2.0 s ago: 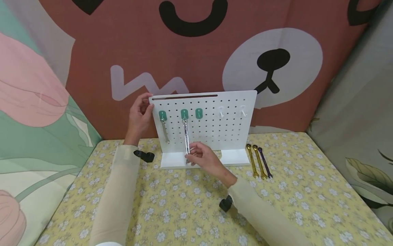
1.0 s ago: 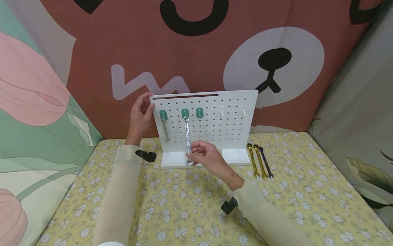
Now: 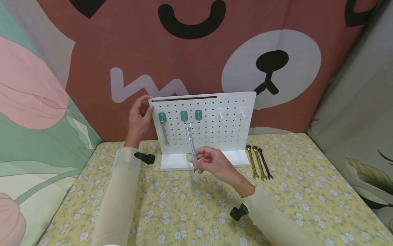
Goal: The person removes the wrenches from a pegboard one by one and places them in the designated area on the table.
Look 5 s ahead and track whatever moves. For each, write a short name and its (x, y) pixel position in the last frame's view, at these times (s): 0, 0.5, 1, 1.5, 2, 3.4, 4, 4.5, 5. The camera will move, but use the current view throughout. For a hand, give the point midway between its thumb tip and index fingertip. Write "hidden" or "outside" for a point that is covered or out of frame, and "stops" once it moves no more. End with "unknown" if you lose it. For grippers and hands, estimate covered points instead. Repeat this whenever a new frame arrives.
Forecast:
large silver wrench: (193, 147) (216, 157) (245, 162) (268, 162) stops
right hand: (195, 160) (220, 169) (250, 172) (272, 169) (278, 169) (262, 161) (224, 153) (195, 149) (177, 141)

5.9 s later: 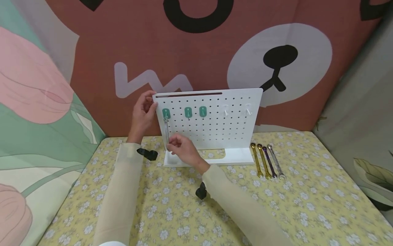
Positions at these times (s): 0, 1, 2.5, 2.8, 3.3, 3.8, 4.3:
small silver wrench: (167, 133) (166, 134) (234, 158) (252, 154) (277, 158) (282, 161) (282, 161)
right hand: (168, 144) (168, 145) (238, 168) (257, 166) (281, 164) (288, 166) (288, 165)

